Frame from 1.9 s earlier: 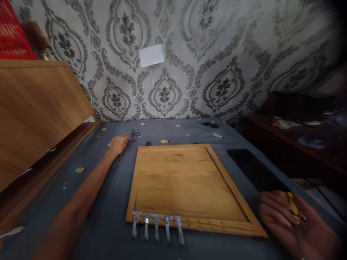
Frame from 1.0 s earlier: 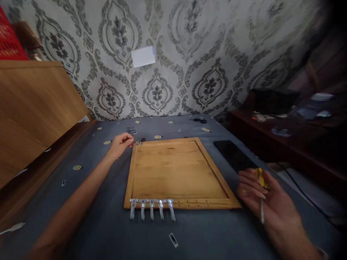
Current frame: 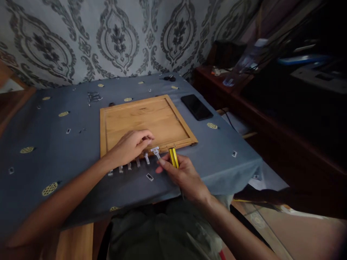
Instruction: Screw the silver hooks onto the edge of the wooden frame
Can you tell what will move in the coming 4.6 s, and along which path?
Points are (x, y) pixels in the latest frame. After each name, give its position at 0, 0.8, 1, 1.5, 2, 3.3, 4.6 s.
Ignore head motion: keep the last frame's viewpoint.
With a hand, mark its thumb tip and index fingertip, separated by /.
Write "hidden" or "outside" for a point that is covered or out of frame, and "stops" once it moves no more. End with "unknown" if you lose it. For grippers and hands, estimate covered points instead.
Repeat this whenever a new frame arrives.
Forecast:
yellow and black screwdriver: (175, 160) (168, 157) (167, 157) (167, 156) (167, 156) (178, 135) (176, 134)
left hand: (150, 141)/(153, 143) (150, 150)/(149, 153) (156, 164)/(149, 156) (157, 166)/(149, 157) (154, 162)/(149, 156) (155, 162)/(153, 155) (151, 166)/(149, 156)
right hand: (157, 160)/(160, 166) (153, 158)/(154, 165) (152, 158)/(155, 166) (151, 156)/(155, 168) (152, 155)/(155, 168) (165, 129)/(167, 146) (160, 124)/(165, 145)

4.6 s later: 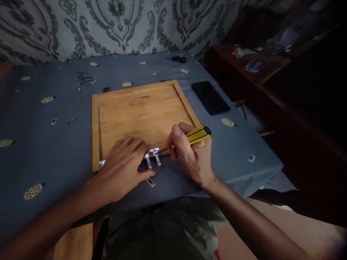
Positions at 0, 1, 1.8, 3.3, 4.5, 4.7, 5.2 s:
yellow and black screwdriver: (192, 138) (192, 139) (198, 143) (187, 144) stops
left hand: (152, 168)/(150, 157) (158, 165)/(150, 155) (158, 164)/(150, 155) (82, 143)/(88, 140) (149, 166)/(142, 157) (149, 166)/(143, 157) (138, 167)/(129, 155)
right hand: (169, 123)/(172, 149) (168, 124)/(170, 149) (176, 125)/(177, 153) (166, 129)/(170, 154) stops

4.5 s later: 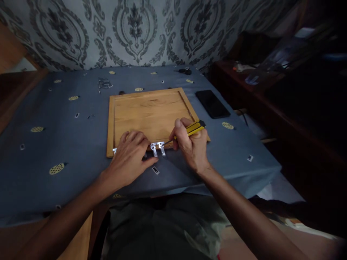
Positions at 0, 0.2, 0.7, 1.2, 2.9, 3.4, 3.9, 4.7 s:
left hand: (155, 156)/(150, 149) (156, 156)/(151, 149) (146, 155)/(139, 145) (149, 158)/(142, 151) unknown

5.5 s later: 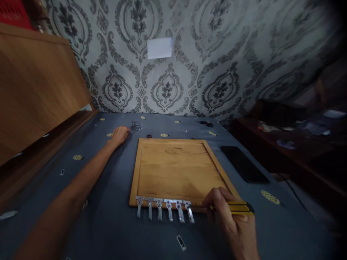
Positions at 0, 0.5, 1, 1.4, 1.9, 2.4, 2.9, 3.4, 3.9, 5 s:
yellow and black screwdriver: (232, 208) (231, 206) (233, 208) (236, 210) (237, 210) (238, 211) (238, 213) (238, 213) (240, 215) (239, 212)
right hand: (211, 188)/(206, 209) (209, 187)/(206, 208) (212, 186)/(208, 209) (215, 186)/(219, 214) (219, 187)/(219, 213) (219, 187)/(222, 215) (218, 188)/(224, 217) (216, 190)/(225, 217) (217, 190)/(223, 217) (218, 190)/(211, 214)

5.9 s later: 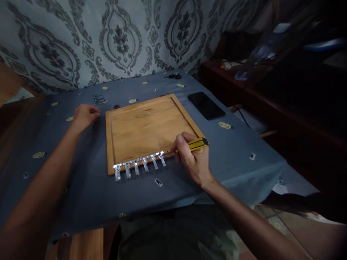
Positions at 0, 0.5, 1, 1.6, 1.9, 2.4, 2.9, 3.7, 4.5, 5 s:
yellow and black screwdriver: (192, 145) (193, 147) (196, 146) (197, 147) (197, 146) (197, 146) (197, 147) (196, 145) (194, 146) (187, 140)
small screw: (100, 113) (158, 154) (161, 155) (162, 154) (163, 154) hidden hidden hidden hidden hidden
left hand: (103, 113)/(102, 115) (157, 153)/(158, 155) (158, 156)/(163, 160) (160, 156)/(164, 162) (161, 156)/(165, 160) (157, 150)/(159, 155) (164, 173)/(158, 154) (164, 167)/(159, 158) (165, 168)/(159, 160) (165, 168)/(157, 160)
right hand: (174, 134)/(179, 154) (177, 136)/(186, 155) (179, 133)/(185, 154) (179, 135)/(183, 154) (180, 134)/(184, 155) (180, 135)/(188, 154) (180, 136)/(186, 155) (177, 134)/(181, 155) (175, 134)/(176, 156) (167, 140)/(171, 146)

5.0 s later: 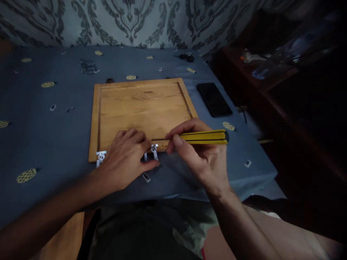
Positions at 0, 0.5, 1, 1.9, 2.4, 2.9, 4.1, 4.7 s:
yellow and black screwdriver: (195, 137) (193, 135) (187, 135) (188, 130) (182, 136) (178, 129) (161, 122) (165, 126)
right hand: (169, 134)/(171, 141) (168, 135)/(169, 146) (163, 137)/(165, 144) (164, 132)/(167, 140) (160, 142)/(163, 143) (157, 137)/(163, 136) (144, 131)/(153, 130) (149, 134)/(160, 131)

